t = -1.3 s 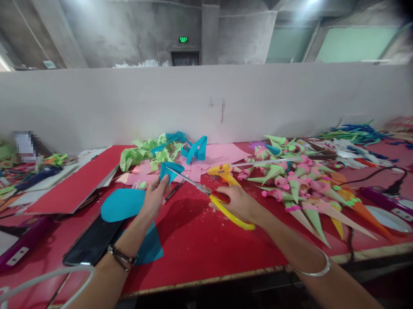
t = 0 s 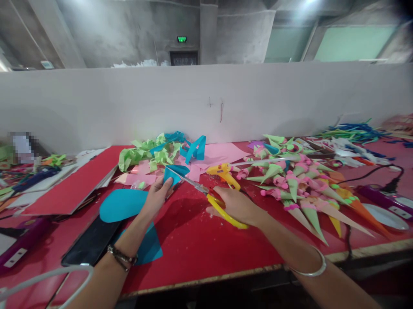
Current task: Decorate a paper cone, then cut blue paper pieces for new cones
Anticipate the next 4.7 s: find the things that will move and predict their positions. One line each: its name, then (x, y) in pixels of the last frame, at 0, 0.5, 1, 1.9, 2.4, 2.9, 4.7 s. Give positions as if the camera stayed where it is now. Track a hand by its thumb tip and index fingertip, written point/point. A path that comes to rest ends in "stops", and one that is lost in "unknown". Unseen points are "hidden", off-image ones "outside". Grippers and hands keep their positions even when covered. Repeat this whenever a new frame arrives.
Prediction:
yellow-handled scissors: (208, 194) (209, 196) (209, 197) (208, 202) (209, 195) (207, 200) (202, 205)
small folded blue paper piece: (174, 174) (176, 176) (176, 179) (171, 191) (169, 211) stops
left hand: (173, 179)/(173, 181) (176, 180)/(176, 185) (174, 179)/(177, 191) (179, 182)/(179, 180) (185, 190)/(182, 175) (200, 205)/(201, 184) (168, 143)/(157, 134)

